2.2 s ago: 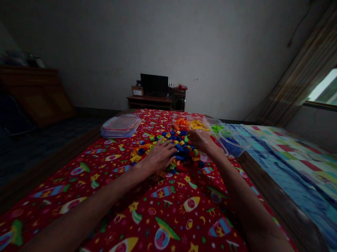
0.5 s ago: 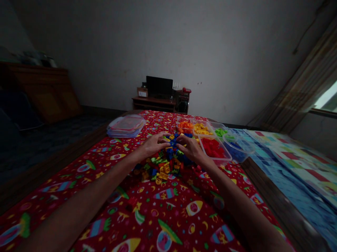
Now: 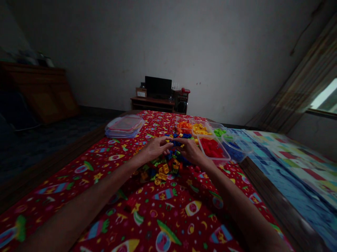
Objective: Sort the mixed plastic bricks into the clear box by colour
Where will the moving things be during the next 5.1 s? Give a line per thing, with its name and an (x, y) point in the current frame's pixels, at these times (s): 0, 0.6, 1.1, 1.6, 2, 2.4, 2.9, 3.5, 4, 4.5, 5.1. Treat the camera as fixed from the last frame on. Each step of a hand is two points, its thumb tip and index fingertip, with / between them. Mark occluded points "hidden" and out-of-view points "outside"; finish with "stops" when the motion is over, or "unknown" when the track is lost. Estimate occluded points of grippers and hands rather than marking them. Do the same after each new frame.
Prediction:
bunch of blue bricks: hidden hidden hidden hidden hidden hidden hidden hidden (176, 145) (173, 148) (206, 131)
left hand: (173, 144)/(174, 140) (172, 143)/(174, 144) (138, 207)/(157, 196) (166, 156)/(172, 147) (161, 144)/(163, 144) (158, 147)/(163, 145) (166, 145)/(169, 138) (169, 149)/(171, 148) (167, 153)/(169, 151) (173, 152)/(171, 147) (170, 147)/(171, 137)
right hand: (176, 147)/(171, 142) (234, 131)/(234, 127) (214, 126)/(210, 126) (186, 144)/(184, 147) (175, 158)/(171, 153) (178, 150)/(176, 148) (178, 148)/(173, 145) (178, 147)/(176, 143) (179, 148)/(175, 143) (172, 154)/(167, 144) (203, 133)/(201, 129)

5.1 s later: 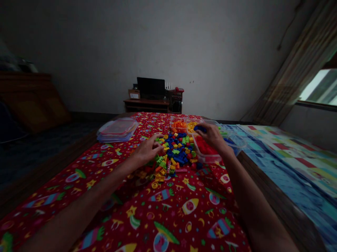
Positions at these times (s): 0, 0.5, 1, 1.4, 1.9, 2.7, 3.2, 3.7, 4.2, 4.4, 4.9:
left hand: (164, 147)/(164, 137) (151, 142)/(152, 139) (141, 148)/(141, 146) (149, 153)/(149, 147) (154, 153)/(155, 147) (154, 153)/(156, 145) (151, 156)/(158, 146) (147, 158)/(152, 155) (153, 156)/(158, 154) (152, 157)/(154, 157) (153, 149)/(156, 139)
right hand: (197, 131)/(194, 128) (230, 124)/(229, 122) (197, 133)/(193, 134) (180, 162)/(174, 155) (179, 153)/(175, 155) (168, 146)/(164, 142) (177, 140)/(173, 138) (176, 142)/(171, 137) (173, 145)/(169, 140) (173, 146)/(168, 141) (171, 147)/(167, 143)

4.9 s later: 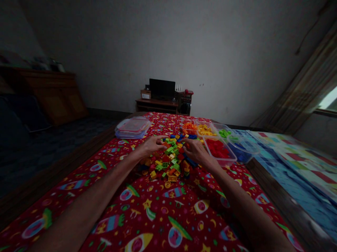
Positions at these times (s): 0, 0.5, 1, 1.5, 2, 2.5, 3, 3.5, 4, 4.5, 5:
pile of mixed plastic bricks: (171, 160) (171, 160) (171, 160) (171, 160) (168, 159) (178, 157) (178, 160) stops
bunch of orange bricks: hidden (179, 150) (189, 119) hidden hidden hidden hidden hidden hidden hidden hidden
bunch of green bricks: hidden hidden hidden hidden hidden hidden hidden hidden (178, 145) (183, 144) (191, 140)
left hand: (167, 148)/(169, 139) (175, 149)/(177, 136) (158, 140)/(160, 139) (156, 140)/(158, 139) (147, 179)/(146, 154) (177, 157)/(176, 140) (173, 142)/(173, 141) (173, 148)/(175, 143) (173, 148)/(175, 143) (178, 149)/(179, 144) (175, 156)/(176, 154)
right hand: (184, 147)/(180, 143) (181, 147)/(178, 149) (192, 116)/(191, 118) (193, 122)/(189, 122) (175, 156)/(170, 150) (186, 150)/(180, 142) (188, 148)/(185, 144) (187, 150)/(183, 144) (186, 147)/(181, 142) (186, 142)/(185, 145) (189, 140)/(189, 144)

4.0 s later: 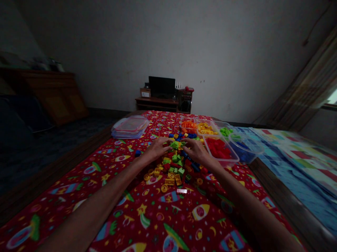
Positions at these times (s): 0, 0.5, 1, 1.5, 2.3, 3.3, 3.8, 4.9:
bunch of green bricks: (176, 145) (181, 144) (190, 140) (183, 145) (221, 121) hidden hidden hidden
left hand: (171, 148)/(173, 143) (176, 149)/(177, 145) (174, 157)/(174, 155) (177, 149)/(177, 143) (174, 141)/(176, 143) (145, 147)/(146, 145) (162, 142)/(162, 135) (170, 142)/(169, 142)
right hand: (184, 147)/(179, 142) (184, 142)/(184, 145) (187, 140)/(188, 144) (185, 148)/(180, 143) (219, 123)/(217, 120) (187, 145)/(183, 146) (188, 153)/(183, 145) (179, 148)/(178, 149)

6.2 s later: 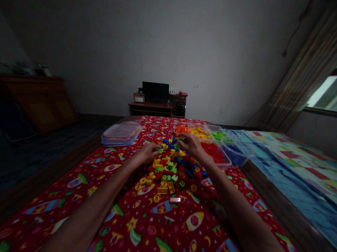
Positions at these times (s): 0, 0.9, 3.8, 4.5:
right hand: (179, 142)/(176, 137) (215, 123)/(213, 122) (214, 131)/(214, 131) (183, 145)/(180, 146)

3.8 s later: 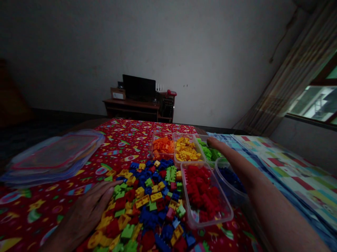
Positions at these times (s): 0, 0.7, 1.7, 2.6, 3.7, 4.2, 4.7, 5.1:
left hand: (113, 190)/(121, 186) (115, 190)/(126, 182) (117, 227)/(127, 210) outside/(117, 213) (73, 214)/(94, 199) (64, 210)/(83, 198) (67, 211)/(84, 200) (69, 207)/(86, 195)
right hand: (206, 144)/(205, 144) (158, 187)/(154, 186) (145, 220)/(136, 214) (124, 246)/(124, 241) unknown

